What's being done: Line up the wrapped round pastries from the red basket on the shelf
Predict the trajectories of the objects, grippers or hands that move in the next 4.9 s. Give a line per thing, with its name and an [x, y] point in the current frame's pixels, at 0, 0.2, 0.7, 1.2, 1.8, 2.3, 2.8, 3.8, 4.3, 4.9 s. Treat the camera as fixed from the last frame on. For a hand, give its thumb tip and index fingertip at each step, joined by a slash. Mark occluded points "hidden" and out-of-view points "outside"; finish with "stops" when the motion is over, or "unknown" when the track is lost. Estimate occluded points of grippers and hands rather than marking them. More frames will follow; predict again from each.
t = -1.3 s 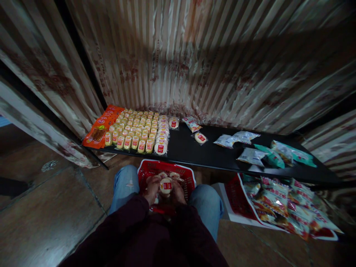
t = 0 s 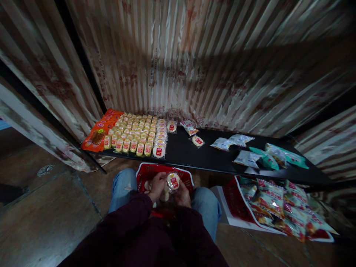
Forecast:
wrapped round pastry with red label: [174, 181] [174, 180] [175, 176] [178, 168] [179, 158] [178, 152] [179, 147] [178, 139] [177, 135] [175, 131]
left hand: [167, 178]/[166, 175] [167, 177]/[166, 172] [167, 176]/[169, 169] [171, 172]/[173, 164] [173, 163]/[175, 157] [174, 158]/[176, 153] [176, 153]/[178, 149] [177, 146]/[178, 140] [178, 141]/[177, 136] [178, 137]/[177, 133]

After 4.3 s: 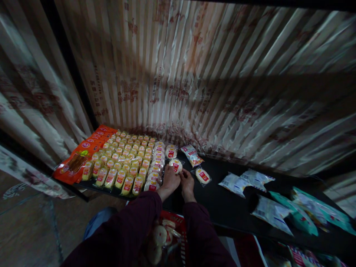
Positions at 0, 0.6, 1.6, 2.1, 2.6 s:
wrapped round pastry with red label: [175, 167] [174, 160] stops
left hand: [176, 176]/[176, 168] [176, 170]/[176, 163] [176, 167]/[177, 163] [176, 166]/[177, 164] [177, 173]/[181, 168]
right hand: [180, 171]/[180, 169] [179, 164]/[178, 163] [178, 163]/[178, 160] [177, 164]/[178, 159] [179, 171]/[179, 165]

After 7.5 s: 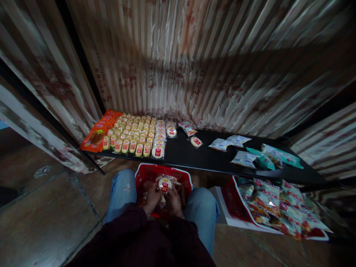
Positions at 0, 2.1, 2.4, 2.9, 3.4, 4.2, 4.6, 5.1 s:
wrapped round pastry with red label: [165, 185] [160, 187] [162, 185] [164, 189] [166, 185] [174, 168] [177, 157] [178, 150]
left hand: [162, 191]/[161, 186] [157, 182]/[159, 185] [160, 183]/[161, 184] unknown
right hand: [168, 188]/[168, 183] [163, 190]/[162, 186] [163, 188]/[162, 182] [170, 188]/[164, 187] [172, 187]/[171, 182] [180, 169]/[180, 167] [183, 160]/[185, 157] [182, 155]/[183, 153]

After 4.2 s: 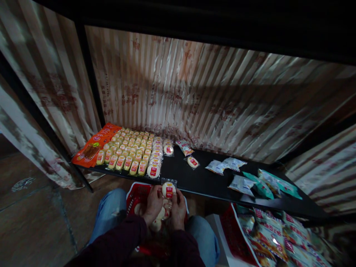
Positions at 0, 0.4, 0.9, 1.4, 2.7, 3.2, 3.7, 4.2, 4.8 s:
wrapped round pastry with red label: [169, 191] [172, 178] [173, 170] [172, 164] [171, 155] stops
left hand: [161, 194]/[164, 191] [163, 184]/[167, 179] [168, 177]/[172, 172] [171, 171]/[173, 167] [173, 159]/[172, 156] [175, 159]/[173, 155] [182, 160]/[183, 154] [174, 161]/[175, 156] [173, 163]/[176, 158]
right hand: [174, 193]/[175, 189] [178, 181]/[181, 179] [178, 176]/[178, 174] [176, 170]/[177, 168] [174, 159]/[176, 157] [173, 158]/[175, 156] [173, 157]/[174, 154] [172, 157]/[173, 155] [173, 161]/[175, 157]

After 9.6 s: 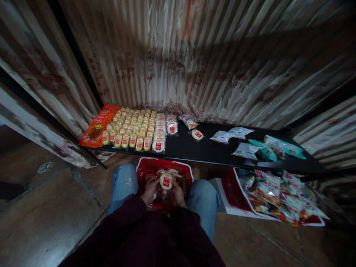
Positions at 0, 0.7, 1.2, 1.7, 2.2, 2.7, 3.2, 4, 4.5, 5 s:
wrapped round pastry with red label: [166, 181] [166, 179] [162, 180] [160, 181] [161, 182] [167, 180] [166, 181] [171, 176] [174, 169] [177, 162]
right hand: [172, 179]/[170, 177] [172, 180]/[167, 178] [167, 183]/[166, 179] [167, 183]/[168, 180] [166, 184]/[166, 182] [166, 181]/[164, 180] [171, 181]/[167, 180] [177, 178]/[178, 176] [180, 173]/[181, 169] [182, 166]/[183, 162]

